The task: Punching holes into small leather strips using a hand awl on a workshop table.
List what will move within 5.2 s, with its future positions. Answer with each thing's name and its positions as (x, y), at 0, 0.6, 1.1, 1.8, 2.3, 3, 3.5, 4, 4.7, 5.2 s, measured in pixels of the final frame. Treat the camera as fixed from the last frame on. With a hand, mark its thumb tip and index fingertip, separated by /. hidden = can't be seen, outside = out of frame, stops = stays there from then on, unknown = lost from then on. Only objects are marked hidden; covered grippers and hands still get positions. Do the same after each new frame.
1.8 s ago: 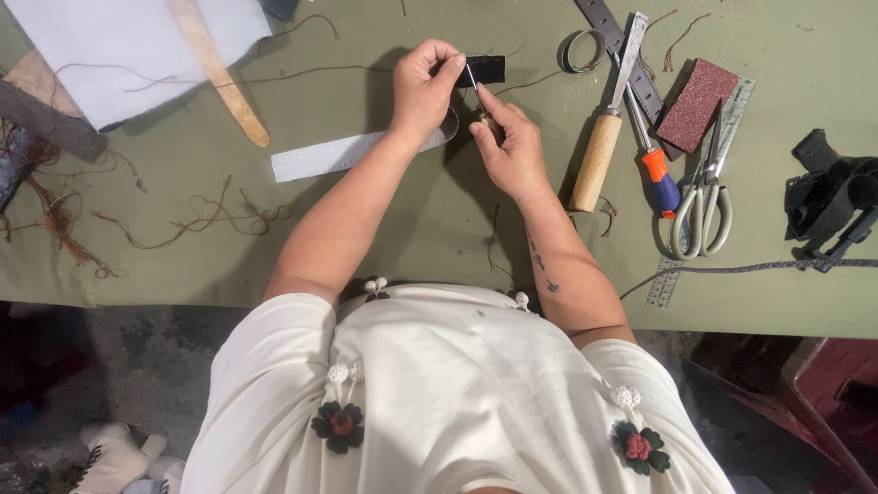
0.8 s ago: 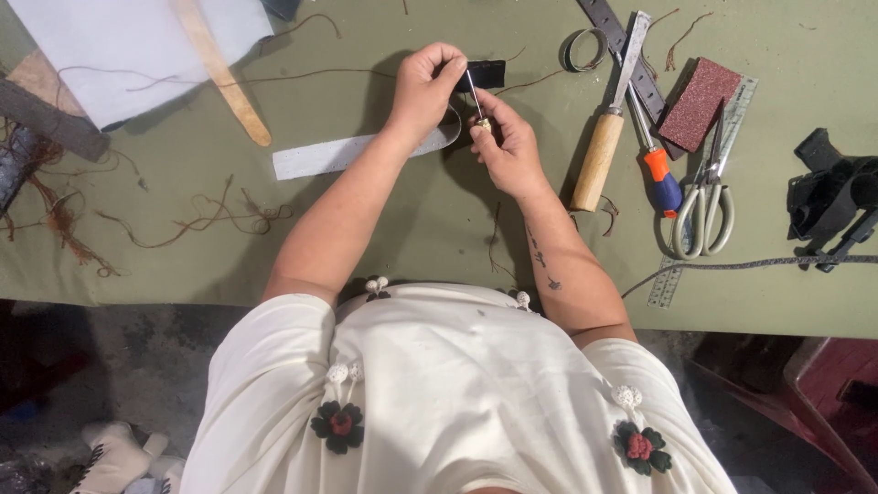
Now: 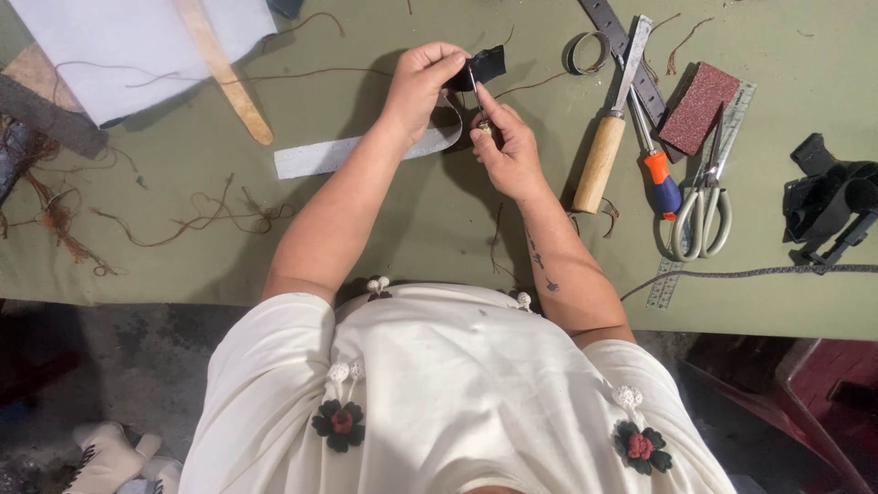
black and grey leather strip: (431, 140) (435, 141) (440, 173) (442, 174) (441, 175) (397, 138) (337, 107) (483, 85) (561, 93) (552, 99)
wooden-handled awl: (484, 123) (486, 122) (484, 125) (486, 128) (504, 132) (729, 159) (796, 179) (588, 111) (639, 86) (478, 129)
long brown thread: (322, 70) (322, 70) (322, 70) (322, 70) (535, 87) (498, 49) (510, 122) (510, 120) (519, 112) (524, 107)
left hand: (464, 57)/(470, 64) (463, 59)/(472, 66) (453, 81)/(463, 63) (472, 82)/(471, 71) (462, 70)/(457, 66) outside outside (540, 11)/(499, 14) (449, 65)/(446, 64) (445, 80)/(445, 62)
right hand: (476, 129)/(477, 87) (476, 126)/(475, 99) (484, 130)/(475, 103) (489, 133)/(475, 109) (516, 119)/(503, 95) (763, 144)/(762, 113) (797, 183)/(846, 157) (546, 123)/(578, 51) (601, 77)/(635, 45) (476, 134)/(471, 99)

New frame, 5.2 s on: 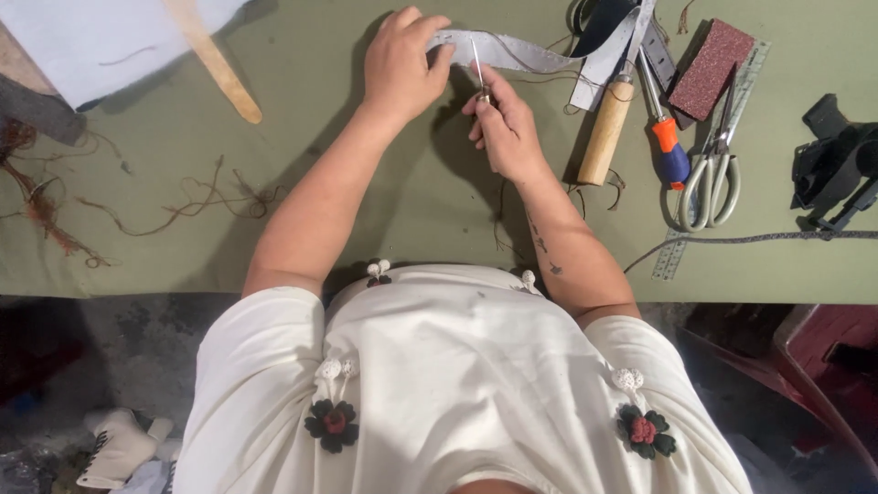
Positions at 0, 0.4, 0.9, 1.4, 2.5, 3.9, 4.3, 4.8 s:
black and grey leather strip: (562, 63) (564, 56) (562, 52) (567, 53) (565, 33) (563, 57) stops
wooden-handled awl: (484, 99) (478, 101) (469, 102) (468, 101) (470, 93) (472, 78) (466, 77) (464, 86)
left hand: (447, 46)/(447, 26) (443, 41)/(441, 39) (440, 38)/(446, 39) (439, 40)/(446, 43) (441, 50)/(438, 53) (459, 61)/(460, 64) (459, 55)/(456, 40) (469, 64)/(464, 68)
right hand: (483, 104)/(476, 66) (471, 109)/(475, 66) (464, 115)/(466, 68) (462, 112)/(465, 65) (462, 104)/(464, 59) (479, 82)/(460, 72) (466, 85)/(453, 80) (462, 96)/(454, 98)

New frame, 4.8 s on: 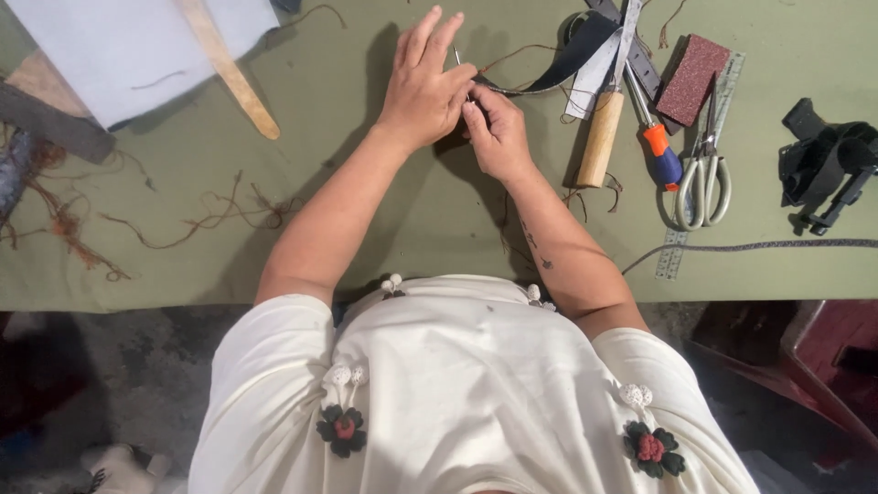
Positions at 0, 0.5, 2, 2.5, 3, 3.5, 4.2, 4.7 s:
black and grey leather strip: (556, 71) (557, 72) (543, 78) (554, 78) (550, 83) (551, 83) (556, 84) (551, 90)
wooden-handled awl: (468, 96) (468, 115) (468, 112) (473, 115) (487, 111) (484, 116) (476, 120) (475, 121)
long brown thread: (524, 48) (524, 48) (516, 95) (525, 92) (541, 96) (557, 100) stops
left hand: (470, 77)/(465, 82) (450, 85)/(462, 98) (444, 47)/(444, 54) (459, 46)/(459, 49) unknown
right hand: (466, 104)/(458, 108) (464, 117)/(461, 99) (461, 113)/(460, 104) (465, 115)/(465, 105) (475, 115)/(478, 95) (476, 120)/(479, 94) (466, 125)/(473, 90) (464, 127)/(471, 93)

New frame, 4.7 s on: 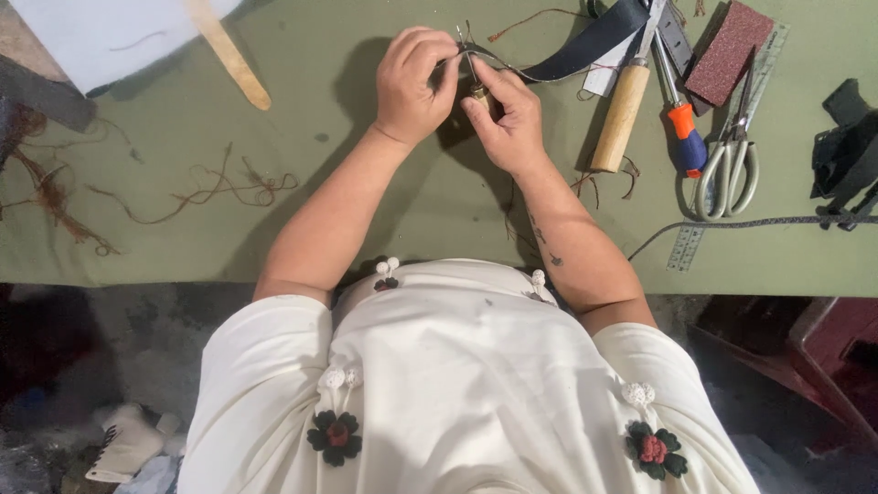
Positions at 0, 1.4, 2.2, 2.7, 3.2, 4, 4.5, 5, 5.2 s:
black and grey leather strip: (565, 62) (559, 69) (549, 69) (551, 62) (545, 62) (539, 59) stops
wooden-handled awl: (479, 93) (477, 97) (471, 108) (470, 104) (457, 106) (477, 128) (471, 119) (469, 105) (473, 101)
left hand: (453, 51)/(454, 55) (438, 43)/(438, 47) (442, 44)/(439, 51) (445, 43)/(449, 47) (427, 36)/(431, 49) (436, 38)/(436, 53) (435, 42)/(434, 52) (438, 42)/(437, 56) (441, 40)/(446, 49)
right hand: (467, 100)/(476, 61) (464, 105)/(467, 63) (464, 116)/(461, 81) (457, 110)/(462, 72) (448, 112)/(451, 73) (472, 108)/(451, 88) (462, 110)/(449, 89) (463, 111)/(456, 71) (464, 107)/(460, 69)

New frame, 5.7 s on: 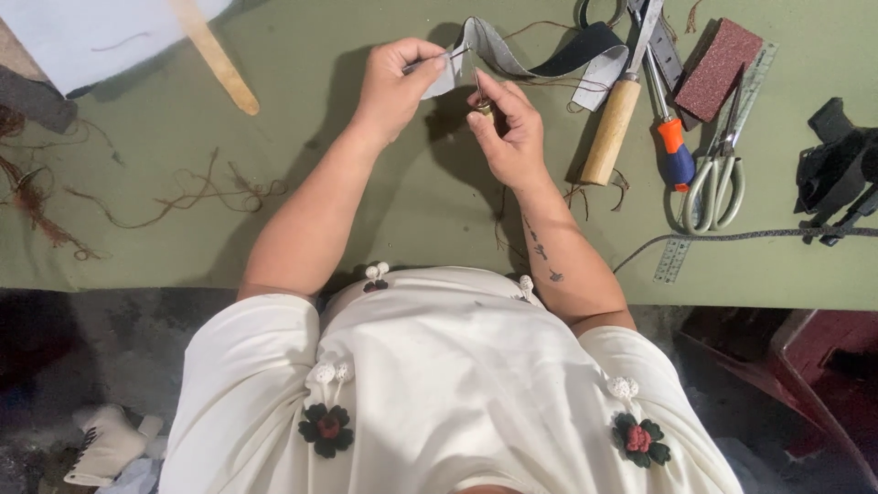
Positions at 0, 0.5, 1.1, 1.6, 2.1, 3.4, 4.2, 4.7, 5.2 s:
black and grey leather strip: (535, 71) (538, 69) (505, 54) (246, 35) hidden (358, 118) (363, 118) (506, 80) (450, 92)
wooden-handled awl: (486, 107) (487, 107) (701, 143) (773, 171) (804, 186) (510, 115) (515, 106) (589, 95) (570, 102)
long brown thread: (538, 84) (542, 84) (571, 63) (511, 95) (290, 132) (290, 132) (290, 132) (402, 154) (501, 174)
left hand: (442, 61)/(450, 64) (453, 72)/(456, 77) (364, 18)/(373, 16) outside unknown
right hand: (471, 112)/(477, 75) (473, 110)/(480, 75) (714, 110)/(752, 69) (803, 137)/(873, 125) (867, 176)/outside (491, 87)/(499, 89) (494, 80)/(501, 78) (602, 49)/(605, 52) (573, 57)/(574, 63)

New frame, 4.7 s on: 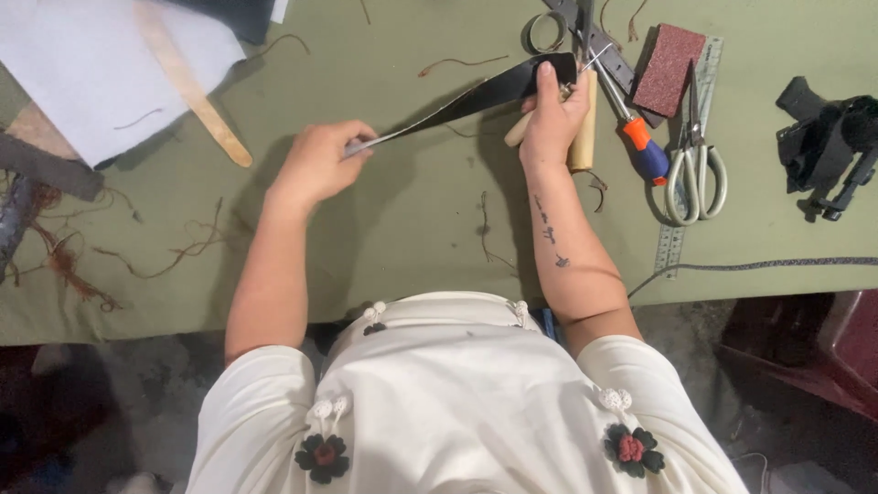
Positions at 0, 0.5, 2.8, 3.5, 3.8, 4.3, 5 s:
black and grey leather strip: (466, 104) (419, 122) (430, 101) (417, 107) (416, 102) (410, 100) (422, 124)
wooden-handled awl: (546, 107) (529, 115) (529, 134) (511, 144) (509, 148) (515, 134) (507, 143)
long brown thread: (383, 182) (477, 189) (262, 103) (108, 79) stops
left hand: (364, 152)/(373, 146) (194, 146)/(194, 128) (123, 30)/(39, 28) (505, 126)/(502, 97) (480, 122)/(489, 99) (480, 121)/(477, 115) (349, 150)/(329, 136)
right hand: (548, 65)/(552, 67) (522, 75)/(526, 81) (543, 73)/(544, 78) (523, 82)/(524, 86) (512, 90)/(516, 99) (506, 97)/(510, 104) (500, 95)/(502, 98)

